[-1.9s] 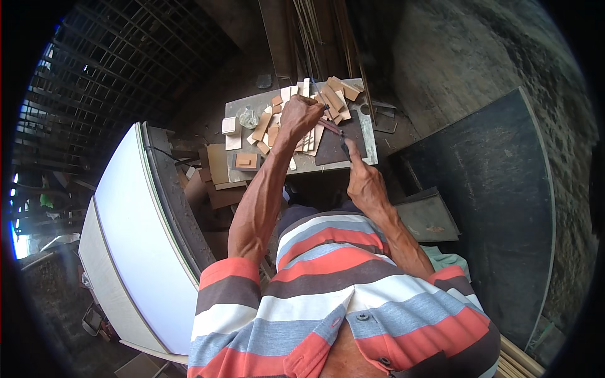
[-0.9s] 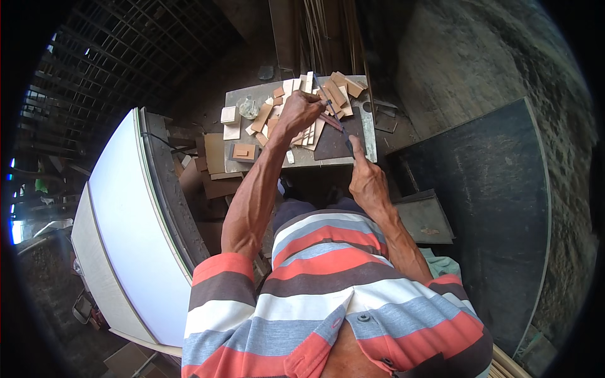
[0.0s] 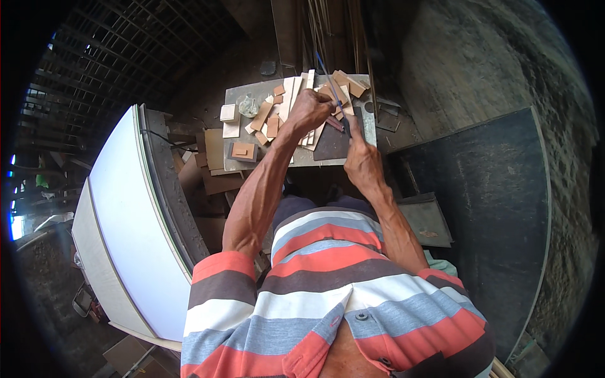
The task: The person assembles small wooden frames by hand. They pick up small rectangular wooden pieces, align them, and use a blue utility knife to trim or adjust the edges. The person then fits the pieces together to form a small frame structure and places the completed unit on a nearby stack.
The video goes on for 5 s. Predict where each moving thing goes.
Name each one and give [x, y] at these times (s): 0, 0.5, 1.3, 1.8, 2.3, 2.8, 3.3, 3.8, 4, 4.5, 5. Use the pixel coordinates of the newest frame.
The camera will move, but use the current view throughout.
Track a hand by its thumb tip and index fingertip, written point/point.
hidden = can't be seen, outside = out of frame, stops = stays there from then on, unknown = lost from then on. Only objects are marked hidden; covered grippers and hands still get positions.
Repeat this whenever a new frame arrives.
blue hand saw: [339, 104] [343, 116] [346, 92] [338, 101] [353, 109] [332, 122] [344, 108] [331, 106] stops
small pale wooden strip: [336, 103] [332, 95] [342, 95] [322, 79] [311, 84] [309, 94] [312, 94] [291, 119] [288, 127] [294, 126] [305, 113]
reddish-brown sanding stick: [335, 124] [335, 124] [335, 124] [335, 124] [335, 124] [335, 124] [335, 124] [335, 124] [325, 118] [304, 115] [316, 119]
left hand: [333, 104]/[329, 111] [331, 94]/[326, 98] [341, 95]/[337, 100] [328, 82]/[325, 85] [306, 85]/[312, 86] [310, 97]/[311, 98] [315, 93]/[313, 96] [289, 122]/[293, 124] [286, 130]/[290, 139] [295, 129]/[297, 137] [307, 112]/[306, 114]
right hand: [354, 149]/[353, 120] [358, 147]/[356, 120] [360, 141]/[359, 113] [360, 143]/[358, 117] [361, 139]/[362, 130] [345, 140]/[339, 147] [353, 131]/[354, 130] [347, 125]/[349, 114] [338, 127]/[336, 118] [313, 125]/[306, 115] [329, 129]/[318, 110]

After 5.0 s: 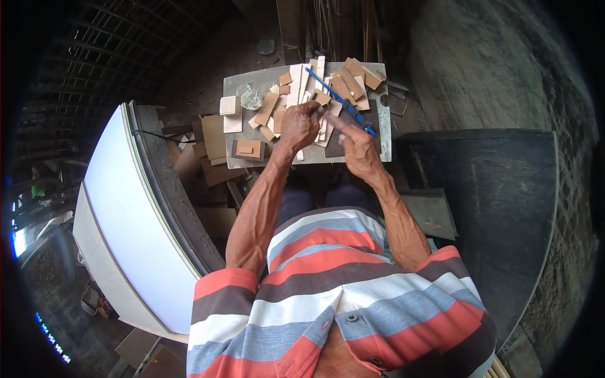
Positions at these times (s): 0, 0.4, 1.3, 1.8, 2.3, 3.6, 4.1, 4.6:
small pale wooden strip: [320, 111] [331, 111] [322, 125] [278, 164] [266, 170] hidden hidden [251, 119]
reddish-brown sanding stick: [335, 121] [345, 113] [339, 131] [342, 122] [344, 114] stops
left hand: [322, 110]/[321, 111] [329, 115]/[328, 120] [319, 122]/[323, 133] [276, 161]/[281, 163] [266, 170]/[268, 185] [261, 139]/[263, 131] [261, 138]/[262, 132] [249, 124]/[254, 123]
right hand: [347, 131]/[336, 110] [352, 129]/[345, 104] [350, 139]/[334, 120] [334, 120]/[330, 106] [306, 112]/[304, 107] [265, 96]/[268, 93] [266, 96]/[271, 95] [281, 87]/[281, 87]

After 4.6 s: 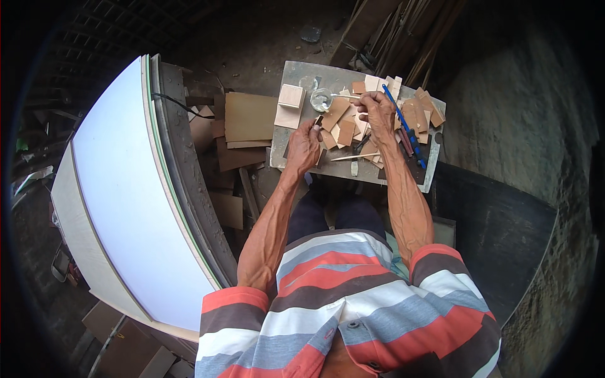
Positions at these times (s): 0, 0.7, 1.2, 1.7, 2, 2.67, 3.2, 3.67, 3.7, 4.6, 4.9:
small pale wooden strip: [318, 121] [355, 147] [384, 162] [391, 175] [390, 175] [383, 171] [384, 167] [386, 167] [386, 167] [380, 169] [375, 169]
thin glue applicator stick: [347, 96] [399, 148] [409, 164] [411, 172] [413, 175] [402, 167] [400, 164] [401, 159] [401, 159] [392, 165] [400, 153]
left hand: [315, 127]/[319, 126] [353, 158]/[352, 149] [383, 172]/[388, 174] [393, 182]/[398, 183] [392, 183]/[397, 185] [382, 177]/[389, 180] [383, 173]/[390, 176] [385, 173]/[391, 177] [385, 172]/[391, 177] [379, 173]/[385, 176] [374, 170]/[381, 174]
right hand: [363, 100]/[361, 98] [417, 162]/[413, 154] [421, 178]/[421, 169] [424, 182]/[426, 178] [424, 186]/[426, 182] [414, 176]/[412, 170] [415, 172]/[414, 167] [414, 170]/[416, 165] [414, 169]/[416, 164] [408, 171]/[408, 167] [415, 166]/[412, 160]

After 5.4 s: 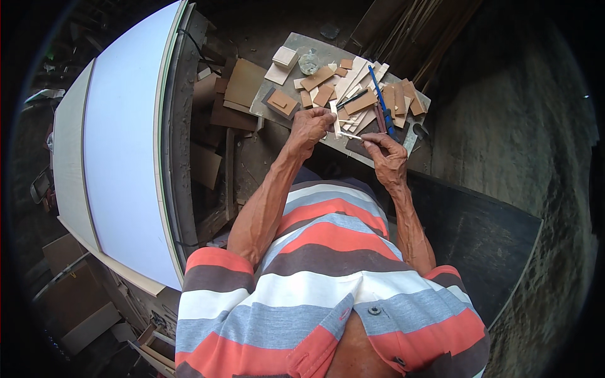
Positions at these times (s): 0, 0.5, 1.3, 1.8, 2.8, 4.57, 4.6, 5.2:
small pale wooden strip: [336, 119] [334, 122] [334, 123] [331, 123] [323, 123] [290, 120] [288, 120] [280, 112]
thin glue applicator stick: [353, 136] [350, 138] [348, 137] [348, 142] [337, 108] [320, 64] stops
left hand: [334, 116]/[334, 118] [333, 118]/[333, 123] [333, 120]/[333, 122] [331, 120]/[331, 122] [323, 119]/[323, 122] [287, 118]/[290, 120] [285, 118]/[288, 120] [277, 111]/[281, 111]
right hand: [369, 143]/[364, 138] [368, 144]/[363, 139] [364, 142]/[359, 138] [363, 143]/[358, 140] [350, 113]/[348, 109] [327, 63]/[328, 62] [327, 62]/[327, 61] [321, 62]/[325, 58]

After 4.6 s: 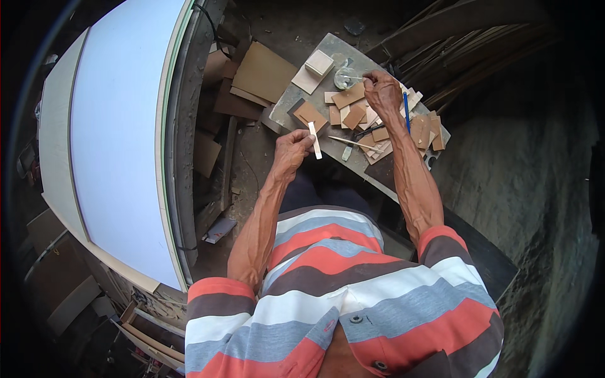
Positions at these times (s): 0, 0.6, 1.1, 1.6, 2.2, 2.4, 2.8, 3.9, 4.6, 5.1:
small pale wooden strip: [315, 140] [307, 130] [322, 134] hidden hidden hidden hidden [319, 115] [355, 126] [378, 145]
small layered brown wooden frame assembly: [308, 115] [308, 115] [308, 115] [308, 115] [308, 116] [307, 117] [312, 122] [315, 125] [352, 141] [373, 160]
left hand: [313, 138]/[315, 140] [305, 129]/[308, 128] [318, 130]/[324, 129] [295, 127]/[290, 119] [299, 116]/[297, 103] [300, 116]/[297, 104] [302, 107]/[294, 100] [305, 110]/[306, 106] [343, 124]/[343, 117] [362, 138]/[364, 135]
right hand: [366, 82]/[365, 80] [360, 80]/[363, 75] [329, 140]/[326, 137] [325, 120]/[327, 116] [319, 119]/[321, 116] [318, 119]/[320, 116] [334, 133]/[343, 128] [335, 124]/[338, 126] [375, 138]/[377, 134] [394, 157]/[395, 152]

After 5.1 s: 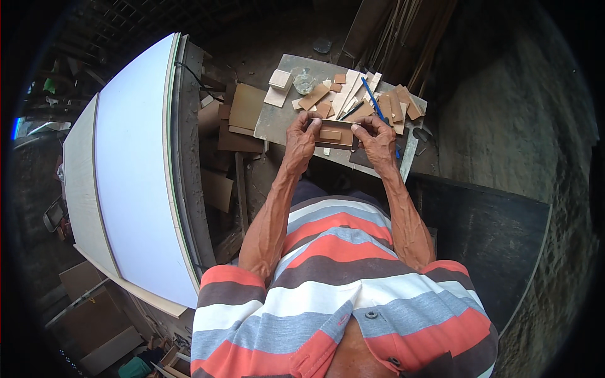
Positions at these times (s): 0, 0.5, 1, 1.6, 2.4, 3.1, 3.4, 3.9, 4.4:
small pale wooden strip: [337, 122] [339, 126] [344, 127] [343, 131] [342, 133] [339, 135] [333, 135] hidden hidden
small layered brown wooden frame assembly: [334, 135] [338, 140] [343, 141] [342, 144] [341, 148] [341, 148] [334, 147] [293, 131] [290, 129]
left hand: [319, 120]/[321, 118] [320, 120]/[325, 121] [329, 126]/[330, 125] [328, 129]/[328, 127] [324, 133]/[325, 133] [323, 135]/[326, 133] [312, 141]/[315, 134] [277, 132]/[273, 129] [276, 130]/[274, 126]
right hand: [355, 127]/[356, 124] [358, 131]/[358, 128] [361, 131]/[362, 130] [360, 133]/[360, 133] [358, 135]/[359, 137] [357, 135]/[357, 136] [354, 135]/[354, 134] [369, 153]/[365, 160] [363, 152]/[365, 150]

